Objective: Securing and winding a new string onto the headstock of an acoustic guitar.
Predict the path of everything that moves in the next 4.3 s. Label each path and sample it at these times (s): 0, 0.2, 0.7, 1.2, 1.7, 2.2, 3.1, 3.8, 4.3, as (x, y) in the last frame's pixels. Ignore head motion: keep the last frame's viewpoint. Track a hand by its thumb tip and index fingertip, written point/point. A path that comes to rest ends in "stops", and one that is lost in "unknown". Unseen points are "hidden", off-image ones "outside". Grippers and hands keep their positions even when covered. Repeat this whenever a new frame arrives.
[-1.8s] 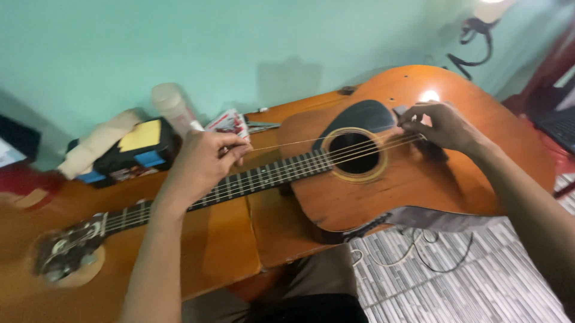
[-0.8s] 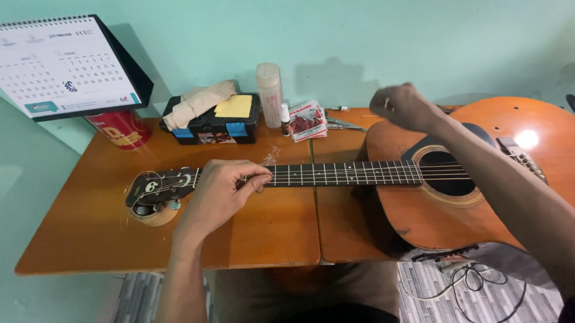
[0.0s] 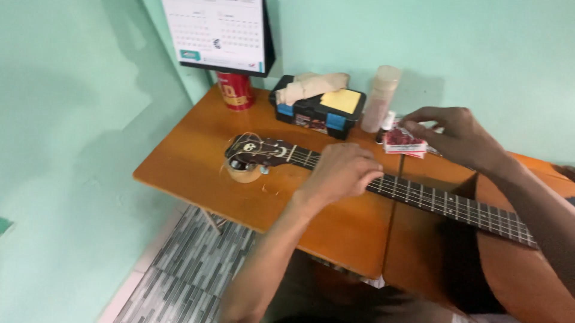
thin bronze guitar string: (379, 174) (381, 174) (307, 150) (296, 149) (266, 146) (255, 136) (249, 129) (283, 132) (283, 135)
left hand: (384, 176)/(379, 175) (387, 179)/(380, 185) (366, 184)/(391, 190) (275, 162)/(280, 154) (226, 154)/(226, 145) (242, 140)/(236, 120) (245, 131)/(230, 106) (248, 152)/(250, 143) (267, 142)/(278, 149)
right hand: (407, 127)/(399, 124) (344, 153)/(334, 145) (305, 147)/(306, 156) (304, 141)/(302, 149) (287, 141)/(287, 149) (265, 138)/(261, 134) (250, 132)/(247, 128) (286, 117)/(285, 119) (288, 129)/(283, 120)

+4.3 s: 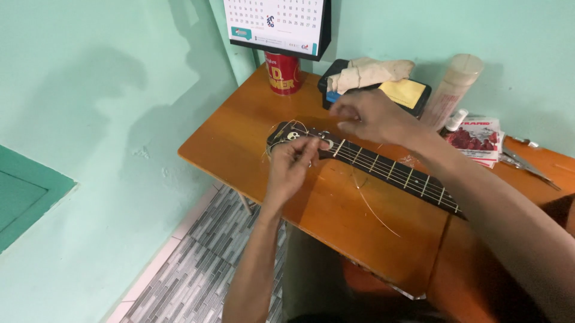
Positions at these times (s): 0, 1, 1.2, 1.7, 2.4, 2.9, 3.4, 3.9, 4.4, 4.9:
thin bronze guitar string: (334, 131) (318, 114) (318, 114) (322, 114) (320, 113) (321, 114) (323, 118) (317, 125) (314, 126) (327, 121)
left hand: (317, 138)/(327, 147) (306, 127)/(306, 126) (302, 127)/(295, 130) (292, 128)/(290, 131) (294, 128)/(291, 133) (295, 128)/(292, 133) (293, 130)/(295, 127) (295, 129)/(301, 126) (304, 133)/(305, 129) (280, 131)/(286, 122)
right hand: (341, 125)/(335, 114) (327, 109)/(324, 112) (334, 112)/(327, 114) (340, 110)/(332, 113) (339, 111)/(331, 112) (339, 111)/(332, 113) (339, 116)/(332, 117) (330, 124)/(326, 125) (320, 126)/(316, 125) (342, 123)/(339, 121)

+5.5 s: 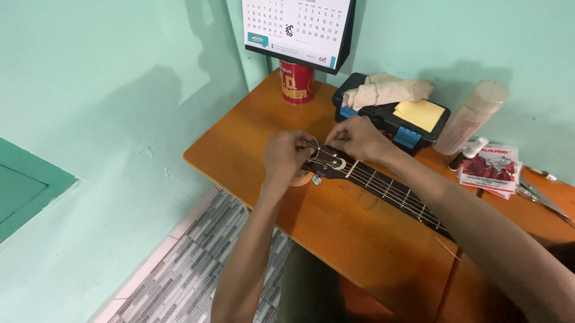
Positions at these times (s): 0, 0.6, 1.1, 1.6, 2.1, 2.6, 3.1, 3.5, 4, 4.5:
thin bronze guitar string: (323, 144) (327, 142) (317, 146) (386, 177) (446, 212) (455, 211) (425, 179) (355, 147) (330, 137) (327, 137)
left hand: (314, 150)/(313, 139) (305, 147)/(310, 141) (255, 150)/(257, 141) (245, 161)/(251, 153) (251, 160)/(256, 152) (281, 161)/(284, 157) (286, 159)/(291, 158) (287, 156)/(292, 153) (314, 148)/(315, 147) (275, 155)/(277, 145)
right hand: (329, 145)/(326, 143) (336, 143)/(331, 139) (348, 142)/(351, 126) (456, 197)/(455, 194) outside/(568, 263) (574, 253)/(574, 257) (464, 177)/(460, 182) (363, 144)/(370, 149) (341, 134)/(339, 138) (334, 138)/(333, 137)

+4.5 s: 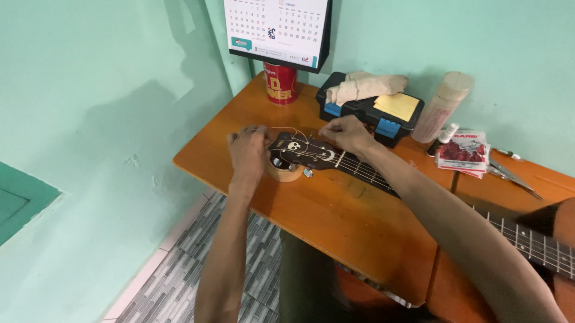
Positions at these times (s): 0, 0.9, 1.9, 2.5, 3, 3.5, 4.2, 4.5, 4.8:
thin bronze guitar string: (314, 132) (308, 140) (341, 150) (340, 157) (371, 171) (477, 213) (461, 208) (410, 185) (368, 165)
left hand: (265, 153)/(267, 143) (244, 151)/(246, 147) (263, 148)/(265, 147) (319, 168)/(326, 151) (333, 158)/(336, 146) (316, 150)/(323, 152) (324, 157)/(334, 155) (327, 154)/(335, 153) (323, 147)/(332, 149)
right hand: (321, 132)/(320, 131) (311, 141)/(311, 139) (351, 149)/(349, 149) (344, 159)/(343, 158) (375, 182)/(376, 179) outside outside (501, 220)/(499, 217) (390, 182)/(392, 182)

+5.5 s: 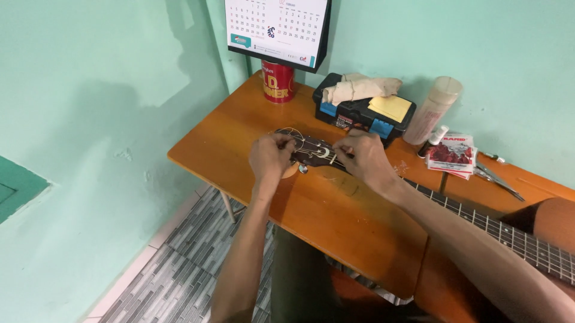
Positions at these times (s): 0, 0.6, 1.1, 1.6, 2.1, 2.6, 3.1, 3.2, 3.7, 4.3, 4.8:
thin bronze guitar string: (327, 148) (319, 143) (321, 146) (315, 144) (316, 142) (320, 144) (320, 144) (320, 143) (325, 146) (321, 147) (317, 146)
left hand: (295, 145)/(294, 140) (270, 135)/(273, 133) (273, 132)/(273, 134) (278, 133)/(279, 129) (286, 132)/(287, 127) (296, 126)/(299, 122) (293, 128)/(294, 127) (294, 127)/(297, 126) (298, 132)/(299, 129) (299, 136)/(302, 135) (291, 134)/(293, 130)
right hand: (337, 153)/(334, 152) (330, 148)/(327, 150) (336, 147)/(332, 148) (324, 151)/(327, 151) (329, 141)/(330, 145) (343, 147)/(345, 154) (338, 160)/(341, 160) (338, 155)/(340, 157) (350, 153)/(351, 156) (345, 164)/(348, 163) (315, 129)/(312, 131)

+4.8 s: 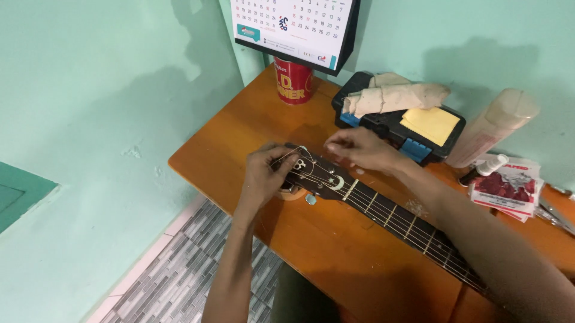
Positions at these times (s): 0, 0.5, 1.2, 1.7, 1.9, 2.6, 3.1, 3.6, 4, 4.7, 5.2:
right hand: (330, 150)/(328, 150) (316, 154)/(317, 159) (328, 158)/(315, 143) (319, 155)/(317, 154) (316, 157)/(316, 153) (318, 146)/(318, 150) (320, 159)/(313, 144) (308, 149)/(320, 151) (321, 160)/(314, 155) (330, 155)/(322, 157) (318, 159)/(313, 157)

